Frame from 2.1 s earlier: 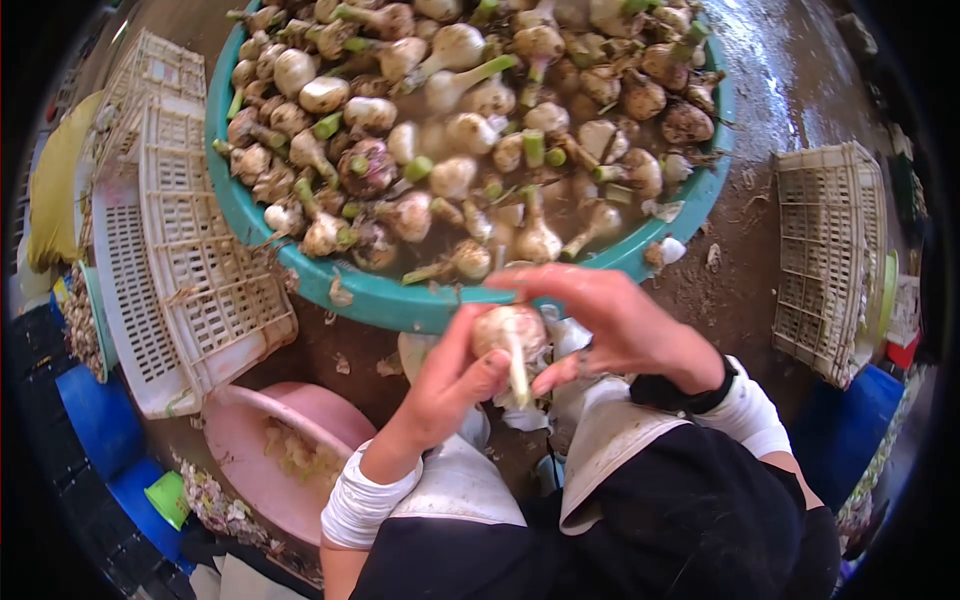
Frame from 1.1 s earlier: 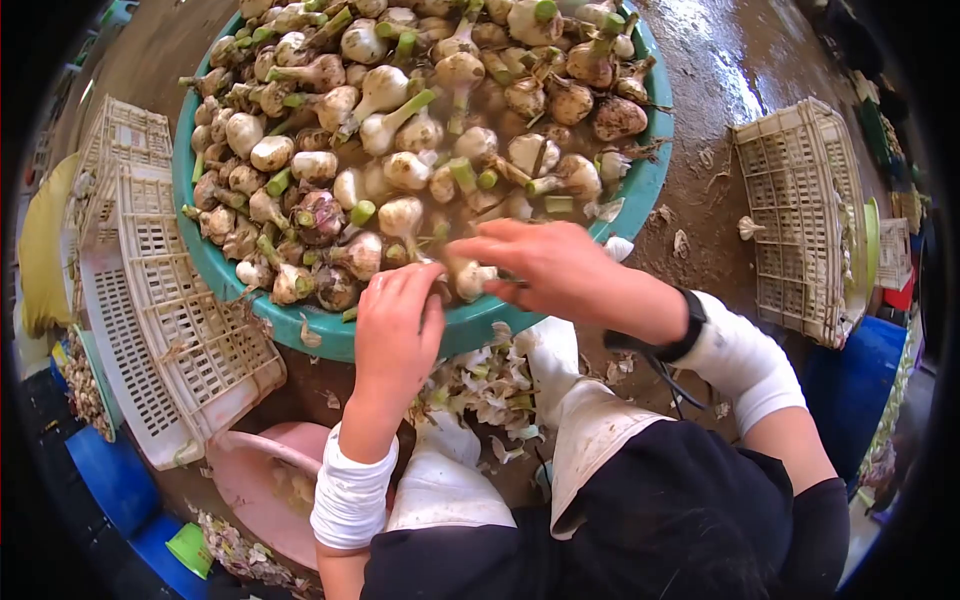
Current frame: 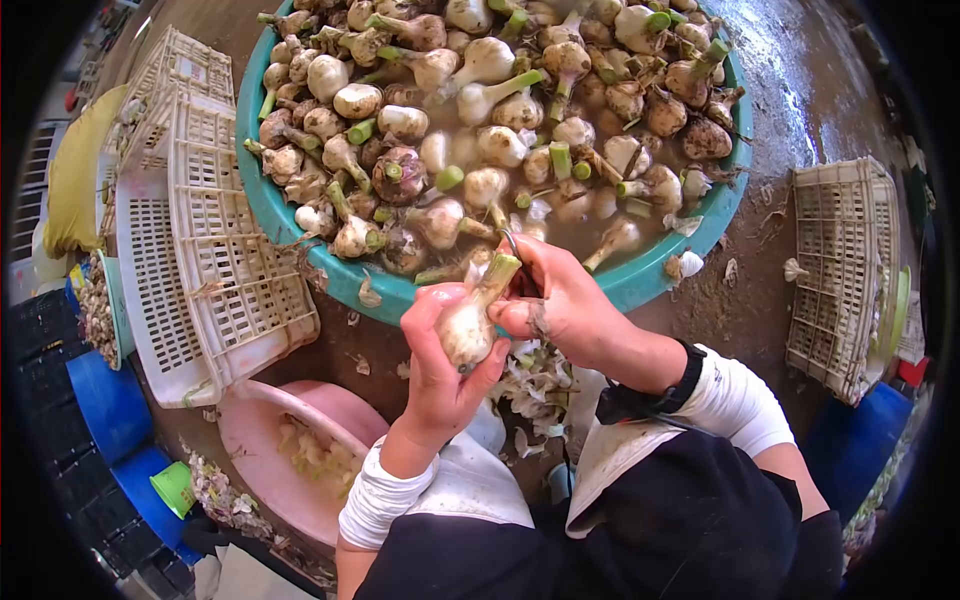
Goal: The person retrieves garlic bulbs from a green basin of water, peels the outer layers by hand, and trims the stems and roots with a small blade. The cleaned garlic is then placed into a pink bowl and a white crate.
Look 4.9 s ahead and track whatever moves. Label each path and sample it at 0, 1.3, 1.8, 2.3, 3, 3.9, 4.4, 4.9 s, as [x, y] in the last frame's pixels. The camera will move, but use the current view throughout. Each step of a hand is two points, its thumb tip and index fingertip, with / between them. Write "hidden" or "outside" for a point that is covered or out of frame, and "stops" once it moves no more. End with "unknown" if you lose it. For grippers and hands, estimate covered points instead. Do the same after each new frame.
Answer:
garlic bulb with green stem: [466, 330] [477, 342] [481, 349] [342, 417] hidden hidden hidden hidden
small garlic bulb with green stem: [619, 237] [619, 237] [619, 237] [596, 253] [472, 326] [461, 346] [470, 345] [482, 351]
small metal blade: [511, 247] [511, 371] [526, 325] [513, 321] [492, 316] [491, 346] [513, 360] [554, 327]
left hand: [506, 342]/[455, 286] [473, 340]/[484, 317] [486, 381]/[496, 320] [362, 432]/[318, 389] [492, 333]/[468, 294] [470, 337]/[465, 314] [466, 337]/[481, 327] [504, 378]/[489, 333]
right hand: [487, 314]/[480, 277] [525, 363]/[535, 345] [507, 361]/[506, 333] [596, 272]/[602, 260] [510, 326]/[525, 315] [506, 353]/[498, 329] [501, 378]/[514, 344] [529, 348]/[535, 316]

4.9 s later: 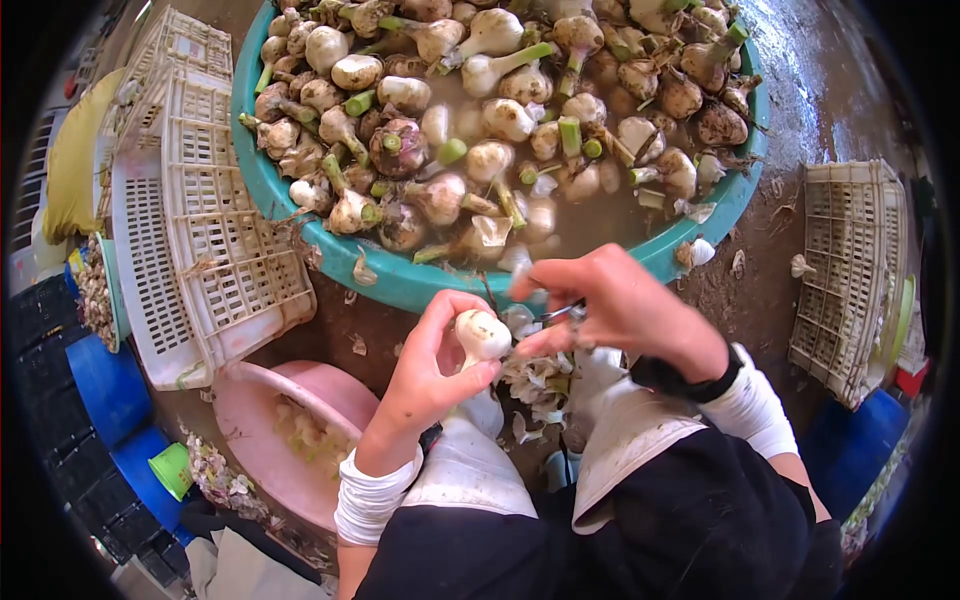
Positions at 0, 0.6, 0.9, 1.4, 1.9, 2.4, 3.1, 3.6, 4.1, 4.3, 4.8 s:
small garlic bulb with green stem: [482, 334] [473, 358] [323, 456] hidden hidden hidden hidden hidden hidden hidden hidden
large garlic bulb with green stem: [677, 171] [677, 171] [679, 162] [457, 314] [424, 297] [452, 312] [475, 313] [480, 317] [495, 348] [454, 344] [197, 388]
white garlic bulb with stem: hidden hidden hidden hidden [633, 226] [633, 226] [633, 226] [633, 226] [633, 226] [633, 226] [573, 269]
small metal blade: [559, 312] [532, 342] [548, 312] [578, 250] hidden hidden [520, 325] [579, 311] hidden hidden hidden
left hand: [504, 365]/[490, 317] [471, 383]/[470, 343] [326, 464]/[310, 436] [500, 333]/[467, 263] [466, 310]/[413, 262] [418, 287]/[460, 269] [479, 317]/[480, 294] [495, 338]/[484, 306] [496, 376]/[480, 272] [465, 380]/[439, 257] [222, 388]/[223, 321]
right hand: [532, 334]/[540, 299] [543, 325]/[550, 308] [657, 186]/[668, 179] [542, 296]/[547, 274] [530, 321]/[541, 329] [506, 308]/[514, 266] [510, 356]/[526, 311] [532, 333]/[548, 293] [558, 267]/[563, 259] [573, 315]/[580, 294] [615, 274]/[629, 240]

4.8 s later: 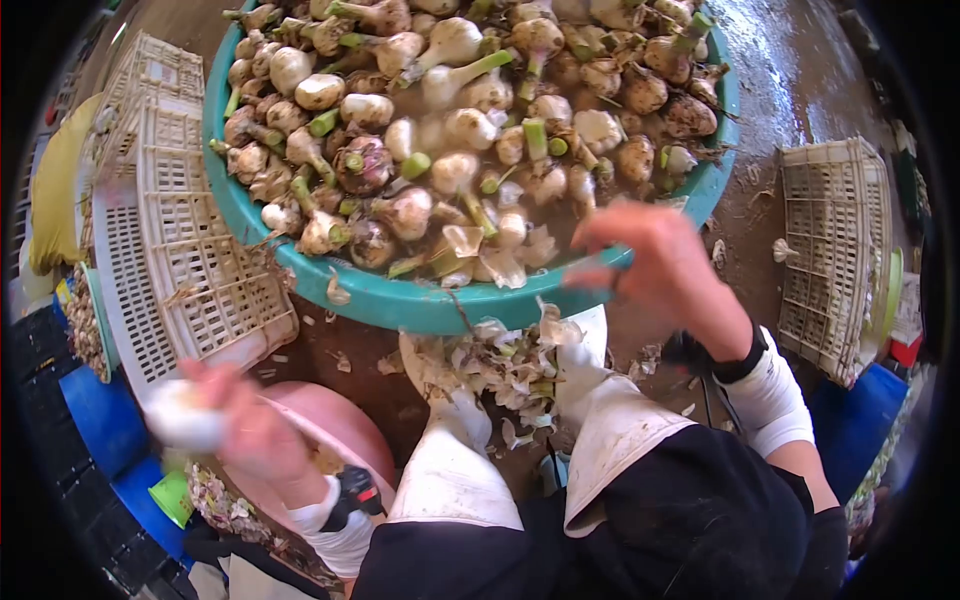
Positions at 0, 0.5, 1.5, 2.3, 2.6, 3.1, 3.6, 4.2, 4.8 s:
white garlic bulb with stem: [539, 276] [469, 331] [429, 325] [437, 327] [449, 330] [461, 334] [455, 340] hidden hidden
garlic bulb with thick green stem: [546, 183] [546, 183] [546, 183] [546, 183] [546, 183] [546, 183] [546, 183] [542, 217] [446, 346]
small metal blade: hidden hidden hidden [500, 305] [510, 304] [527, 302] hidden hidden hidden
left hand: [208, 414]/[203, 350] [455, 319]/[468, 274] [392, 297]/[441, 298] [416, 333]/[460, 308] [460, 340]/[454, 313] [463, 368]/[464, 306] [446, 361]/[427, 275] [321, 443]/[297, 402] [481, 363]/[438, 296]
right hand: [586, 277]/[597, 242] [490, 316]/[480, 291] [470, 343]/[476, 297] [482, 364]/[495, 315] [491, 361]/[506, 339] [489, 366]/[490, 300] [509, 282]/[520, 275] [555, 241]/[524, 208] [500, 337]/[508, 346]

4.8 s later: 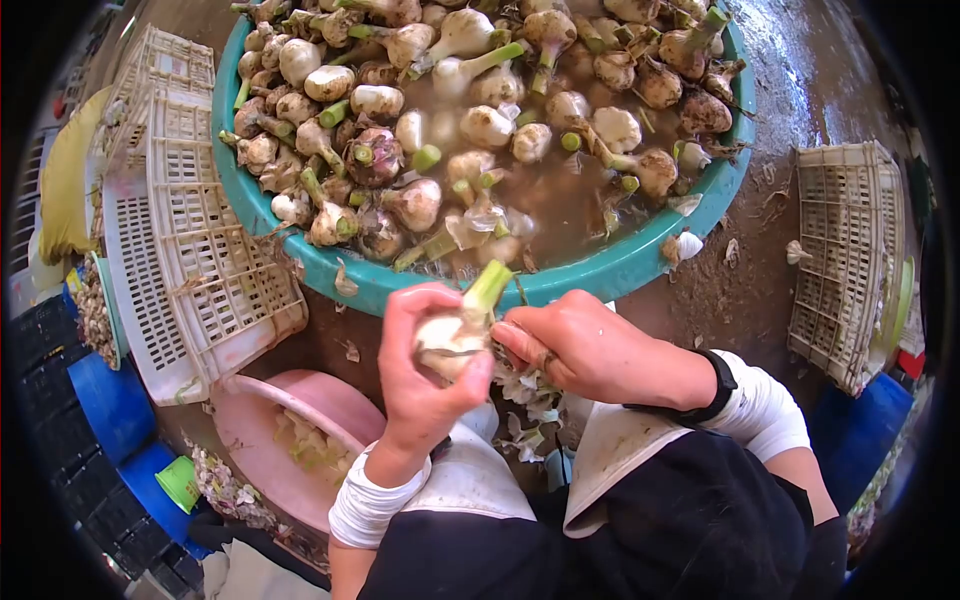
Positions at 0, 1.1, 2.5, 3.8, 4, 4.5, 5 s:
garlic bulb with thick green stem: [450, 342] [452, 332] [470, 339] hidden hidden hidden hidden
brownish garlic bulb: [654, 169] [654, 169] [654, 169] [502, 302] [489, 317] stops
small metal blade: hidden hidden hidden [567, 234] [562, 241] [549, 257] hidden
left hand: [485, 359]/[444, 291] [434, 315]/[464, 295] [461, 355]/[469, 298] [524, 327]/[494, 237] [512, 325]/[474, 266] [490, 329]/[461, 269] [505, 358]/[492, 294]
right hand: [505, 333]/[514, 342] [498, 344]/[488, 305] [550, 269]/[564, 254] [555, 254]/[549, 244] [538, 298]/[554, 298] [525, 317]/[527, 288] [584, 266]/[591, 229]

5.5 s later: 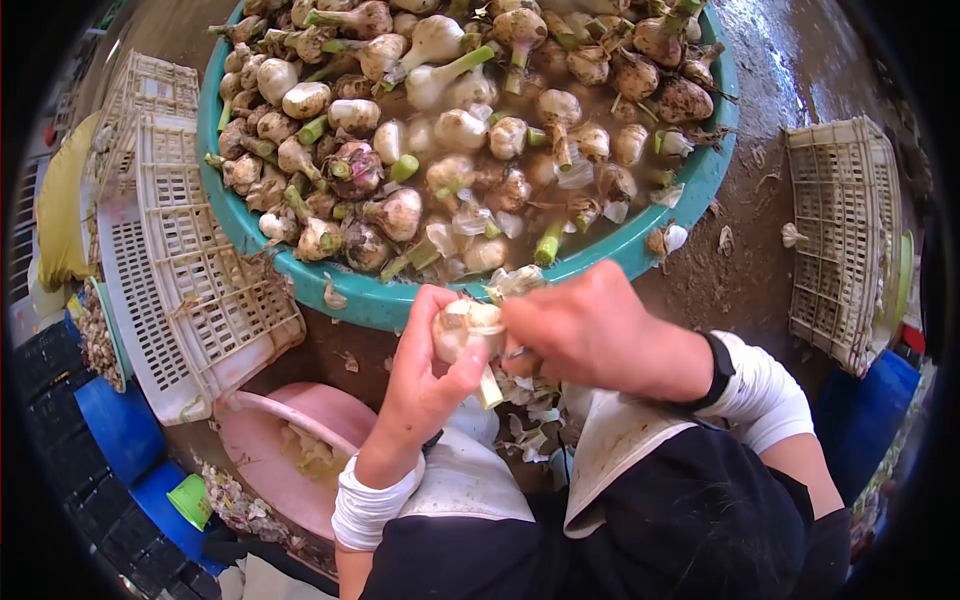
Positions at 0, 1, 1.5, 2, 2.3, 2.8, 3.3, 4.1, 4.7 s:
brownish garlic bulb: [466, 330] [121, 343] hidden hidden hidden hidden hidden hidden hidden
garlic bulb with long stem: [558, 108] [558, 109] [433, 314] [448, 328] [429, 322] [449, 341] [453, 336] [451, 341] [257, 487]
garlic bulb with green stem: hidden hidden [586, 150] [586, 150] [586, 150] [586, 150] [586, 150] [586, 150] [527, 220]
small metal blade: hidden hidden hidden [491, 253] hidden hidden hidden [507, 296] hidden
left hand: [479, 348]/[466, 308] [162, 425]/[160, 326] [475, 331]/[438, 272] [479, 341]/[437, 287] [440, 330]/[429, 278] [457, 355]/[450, 303] [474, 351]/[461, 311] [467, 372]/[446, 276] [286, 440]/[313, 436]
right hand: [526, 334]/[538, 319] [585, 167]/[563, 149] [507, 294]/[519, 294] [480, 291]/[479, 300] [473, 333]/[474, 287] [530, 262]/[539, 238] [511, 304]/[516, 293] [475, 361]/[450, 282] [577, 163]/[578, 149]

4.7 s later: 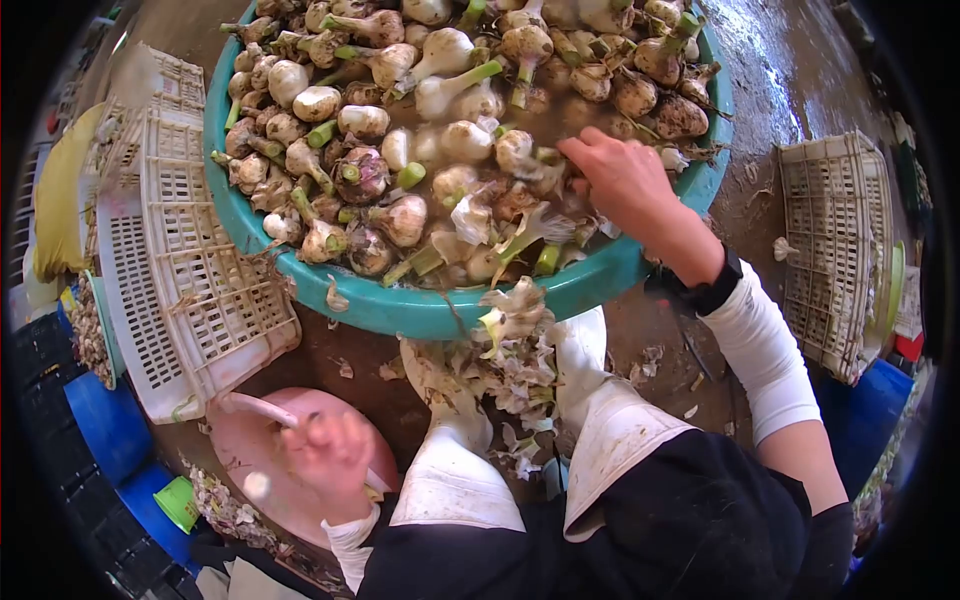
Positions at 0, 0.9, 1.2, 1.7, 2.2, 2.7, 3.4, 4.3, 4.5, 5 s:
garlic bulb with green stem: [532, 227] [447, 325] [410, 327] [431, 303] [453, 314] [388, 286] [413, 318] [443, 281] [435, 286] [443, 283]
small metal blade: hidden hidden hidden hidden hidden hidden hidden [482, 313] [476, 321] [496, 281]
left hand: [286, 439]/[313, 436] [482, 339]/[426, 291] [442, 341]/[390, 293] [373, 292]/[427, 260] [489, 370]/[402, 308] [341, 293]/[402, 287] [427, 393]/[433, 329] [418, 296]/[428, 252] [417, 294]/[421, 251] [415, 303]/[421, 237]
right hand: [578, 176]/[580, 162] [508, 342]/[507, 321] [505, 341]/[499, 314] [471, 346]/[471, 284] [488, 335]/[473, 299] [464, 366]/[443, 271] [581, 392]/[547, 356] [507, 311]/[509, 293] [502, 310]/[507, 294] [447, 313]/[462, 275]

